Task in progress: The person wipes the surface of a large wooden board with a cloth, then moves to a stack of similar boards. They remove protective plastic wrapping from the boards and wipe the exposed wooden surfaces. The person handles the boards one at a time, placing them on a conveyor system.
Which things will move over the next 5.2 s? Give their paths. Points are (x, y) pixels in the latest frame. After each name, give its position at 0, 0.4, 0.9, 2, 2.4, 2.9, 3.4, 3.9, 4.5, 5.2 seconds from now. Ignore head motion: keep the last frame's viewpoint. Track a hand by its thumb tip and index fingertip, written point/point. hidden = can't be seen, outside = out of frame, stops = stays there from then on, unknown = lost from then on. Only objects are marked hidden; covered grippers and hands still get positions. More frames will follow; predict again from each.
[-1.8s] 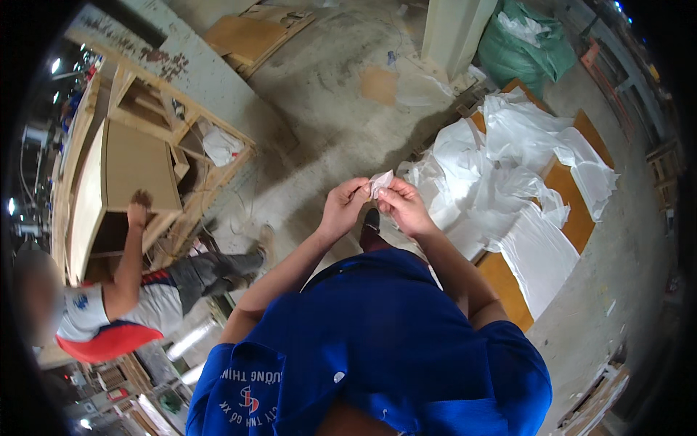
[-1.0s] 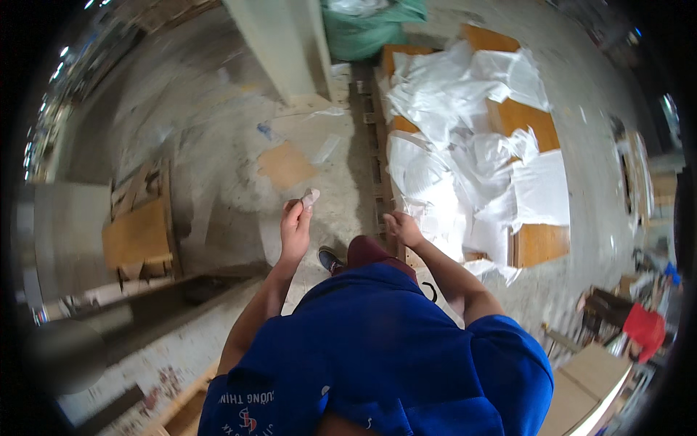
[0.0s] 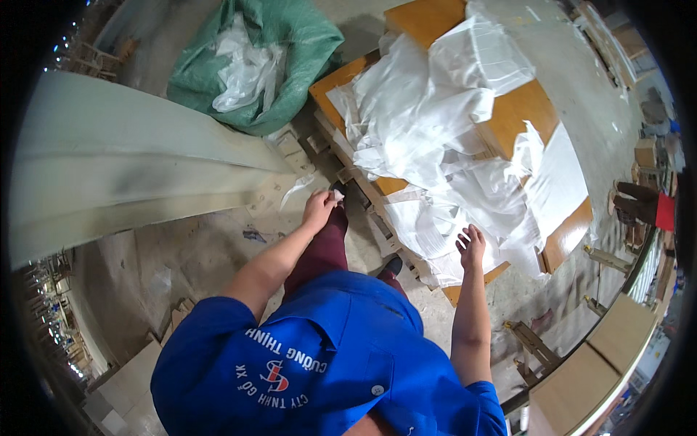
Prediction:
small crumpled white scrap: (337, 195) (333, 181) hidden hidden hidden hidden hidden hidden hidden hidden
white foam wrapping sheet: (551, 177) (551, 177) (551, 177) (527, 178) (487, 170) (504, 169) (326, 96) hidden hidden hidden
pile of torn white foam wrap: (436, 142) (436, 142) (438, 144) (423, 157) stops
long varnished wooden board: (397, 183) (397, 183) (397, 183) (397, 183) (397, 183) (397, 183) (397, 183) (397, 183) (397, 183) (396, 205)
left hand: (335, 199)/(332, 195) (334, 182)/(330, 183) (336, 156)/(336, 154) (511, 191)/(505, 193) (464, 142)/(468, 144) (495, 185)/(490, 186) (275, 97)/(273, 94) (259, 102)/(258, 94) (337, 170)/(338, 168) (359, 157)/(358, 166)
right hand: (469, 224)/(468, 223) (414, 199)/(412, 200) (470, 120)/(469, 122) (530, 225)/(523, 227) (572, 244)/(570, 234) (487, 190)/(488, 184) (353, 138)/(348, 133) (244, 86)/(250, 92) (434, 293)/(435, 294) (457, 299)/(451, 307)

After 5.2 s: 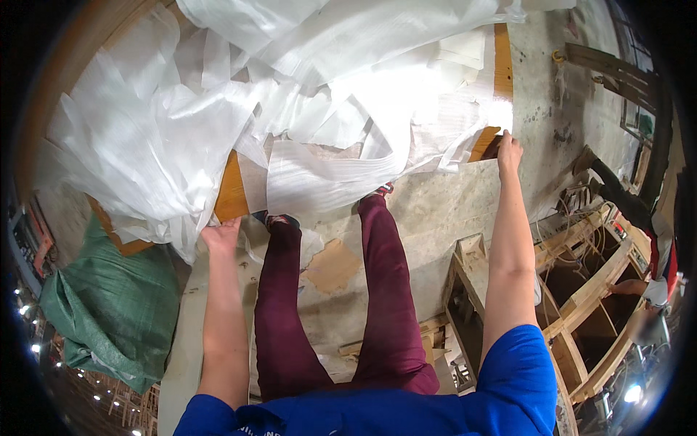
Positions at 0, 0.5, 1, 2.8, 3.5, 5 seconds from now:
pile of torn white foam wrap: (289, 98) (289, 98) (267, 144) hidden hidden (236, 111)
long varnished wooden board: (294, 153) (290, 177) (278, 198) (273, 420) (101, 133) (149, 3)
left hand: (197, 210)/(216, 200) (171, 244)/(187, 232) (179, 284)/(193, 274) (205, 422)/(198, 401) (90, 264)/(89, 238) (178, 130)/(173, 112)
right hand: (505, 130)/(507, 140) (470, 216)/(449, 212) (416, 246)/(418, 252) (557, 375)/(560, 355) (539, 108)/(521, 76) (240, 103)/(235, 87)

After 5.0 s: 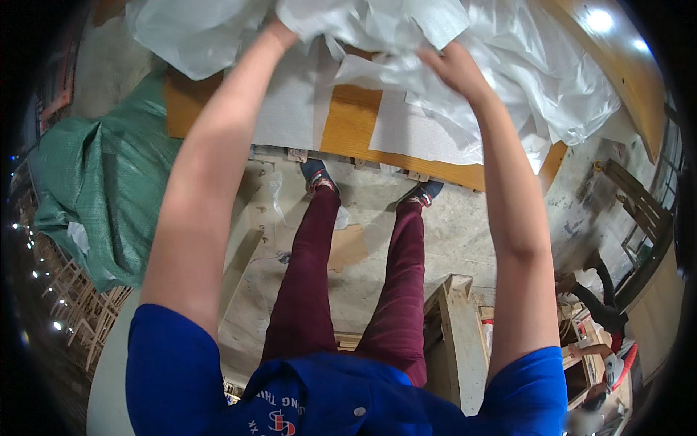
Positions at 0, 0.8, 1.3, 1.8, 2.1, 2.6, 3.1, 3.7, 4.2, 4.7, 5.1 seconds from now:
pile of torn white foam wrap: (392, 49) (375, 94) (353, 105) (353, 105) (353, 105) (353, 105) (397, 56) (406, 60) (395, 33) (381, 92) (381, 92)
long varnished wooden board: (354, 114) (367, 139) (377, 144) (352, 157) (364, 169) (419, 155) (375, 133) (368, 137) (382, 135) (367, 182) (349, 242)
left hand: (337, 23)/(339, 7) (186, 79)/(202, 71) (195, 106)/(203, 105) (217, 139)/(230, 131) (217, 159)/(220, 155) (191, 76)/(166, 91) (184, 104)/(160, 111) (185, 121)/(167, 126) (177, 113)/(167, 119) (189, 158)/(195, 142) (191, 247)/(194, 228)
right hand: (424, 46)/(420, 32) (551, 197)/(545, 208) (562, 213)/(555, 217) (484, 226)/(472, 215) (519, 256)/(514, 247) (560, 231)/(563, 216) (517, 187)/(521, 187) (513, 208)/(500, 179) outside (538, 265)/(530, 251) (522, 320)/(522, 304)

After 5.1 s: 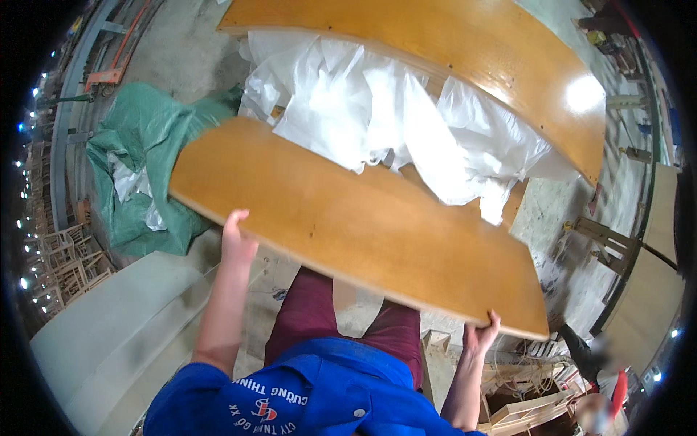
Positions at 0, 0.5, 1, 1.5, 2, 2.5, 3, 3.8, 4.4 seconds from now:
pile of torn white foam wrap: (387, 120) (387, 120) (387, 120) (387, 120) (387, 120) (387, 120) (394, 144) (365, 125) (383, 157)
bunch of white foam scraps: hidden hidden (415, 211) (415, 211) (415, 211) (398, 256) (474, 166) (325, 231) (262, 280)
long varnished wooden board: (365, 227) (395, 243) (434, 88) (444, 38) (556, 124) hidden hidden (506, 64) (506, 64)
left hand: (248, 213)/(251, 205) (210, 253)/(220, 226) (265, 104)/(273, 91) (300, 29)/(315, 24) (317, 16)/(324, 22) (363, 218)/(341, 203) (335, 137)/(307, 128) (287, 228)/(287, 230) (252, 268)/(256, 258)
right hand: (494, 310)/(492, 299) (537, 379)/(541, 367) (556, 226)/(555, 213) (566, 153)/(562, 142) (560, 146)/(547, 137) (398, 279)/(404, 274) (482, 184)/(484, 181) (283, 255)/(282, 242) (242, 269)/(239, 253)

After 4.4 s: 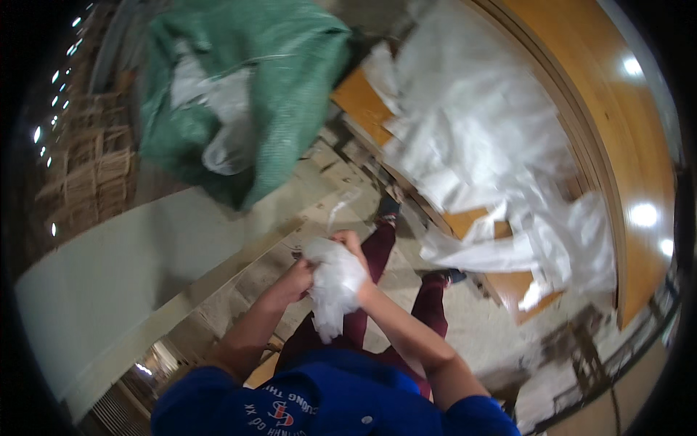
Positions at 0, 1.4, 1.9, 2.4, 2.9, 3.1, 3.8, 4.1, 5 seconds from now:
long varnished wooden board: (452, 213) (452, 213) (452, 213) (453, 221) (411, 215) (412, 216) (432, 217) (444, 235) (432, 277)
left hand: (328, 265)/(334, 251) (263, 112)/(261, 109) (367, 233)/(368, 228) (412, 196)/(412, 203) (356, 121)/(350, 129) (377, 139)/(378, 147) (392, 140)/(396, 135) (393, 180)/(387, 170) (347, 238)/(352, 219)
right hand: (318, 263)/(321, 243) (258, 156)/(278, 163) (512, 305)/(516, 310) (533, 313)/(525, 316) (494, 339)/(488, 335) (473, 313)/(465, 298) (491, 320)/(487, 312) (517, 353)/(514, 347) (495, 416)/(499, 406)

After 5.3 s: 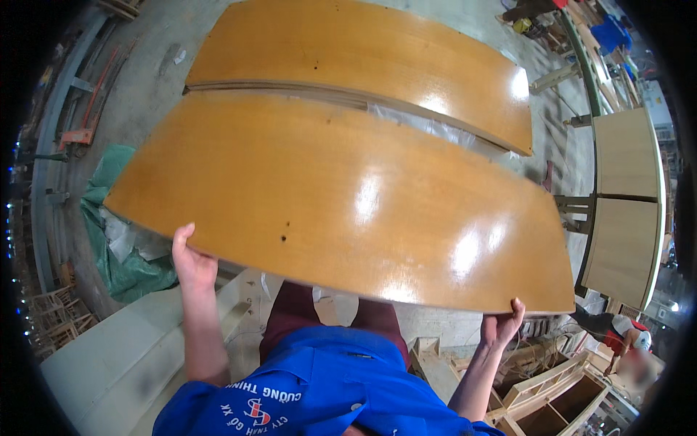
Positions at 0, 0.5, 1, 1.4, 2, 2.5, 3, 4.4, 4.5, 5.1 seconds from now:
pile of torn white foam wrap: (425, 125) (425, 125) (425, 125) (425, 125) (347, 193) (349, 182) (342, 154) stops
long varnished wooden board: (348, 196) (347, 114) (358, 63) (365, 95) hidden hidden hidden (395, 75) stops
long varnished wooden board: (334, 210) (334, 210) (334, 210) (334, 210) (334, 210) (351, 220) (322, 234) (326, 193) (318, 199) (334, 233)
left hand: (190, 226)/(196, 210) (217, 141)/(225, 132) (253, 69)/(251, 75) (249, 69)/(243, 79) (346, 224)/(345, 230) (278, 147)/(274, 145) (251, 220)/(263, 221) (225, 164)/(240, 156) (198, 178)/(214, 171) (220, 216)/(224, 212)
right hand: (517, 302)/(515, 289) (474, 189)/(470, 178) (480, 115)/(474, 111) (468, 121)/(462, 121) (429, 221)/(430, 222) (462, 229)/(464, 237) (445, 253)/(443, 256) (424, 221)/(423, 216) (406, 230)/(405, 223) (441, 271)/(438, 264)

